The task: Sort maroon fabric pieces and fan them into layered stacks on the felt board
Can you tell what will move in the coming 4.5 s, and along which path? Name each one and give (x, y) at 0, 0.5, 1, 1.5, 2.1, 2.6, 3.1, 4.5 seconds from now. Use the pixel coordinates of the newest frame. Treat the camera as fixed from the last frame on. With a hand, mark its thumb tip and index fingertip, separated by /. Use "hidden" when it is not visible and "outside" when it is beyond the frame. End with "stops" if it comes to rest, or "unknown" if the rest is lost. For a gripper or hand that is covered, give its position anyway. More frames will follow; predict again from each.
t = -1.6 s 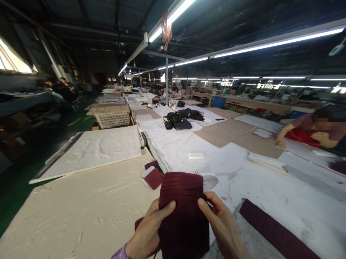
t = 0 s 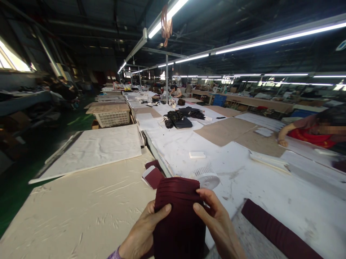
stack of maroon fabric pieces: (179, 219) (178, 223) (177, 217) (177, 216) (175, 217) (177, 214) (179, 216) (191, 215)
left hand: (172, 206)/(176, 197) (172, 210)/(175, 206) (170, 203)/(174, 198) (169, 204)/(173, 201) (169, 206)/(173, 201) (169, 206)/(172, 199) (171, 200)/(175, 193) (186, 206)/(188, 198)
right hand: (196, 201)/(196, 191) (196, 204)/(194, 191) (193, 206)/(189, 209) (191, 205)/(190, 206) (191, 205)/(186, 196) (188, 201)/(185, 191) (195, 205)/(195, 189) (208, 203)/(201, 194)

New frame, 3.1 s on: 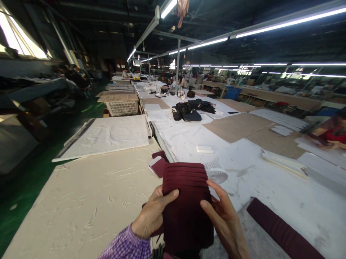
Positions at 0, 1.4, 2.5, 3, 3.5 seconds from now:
stack of maroon fabric pieces: (187, 207) (199, 208) outside outside hidden
left hand: (180, 191)/(184, 185) (195, 199)/(196, 191) (220, 214)/(227, 205) (218, 213)/(226, 205) (217, 213)/(225, 205)
right hand: (205, 199)/(205, 183) (219, 198)/(210, 189) outside outside unknown

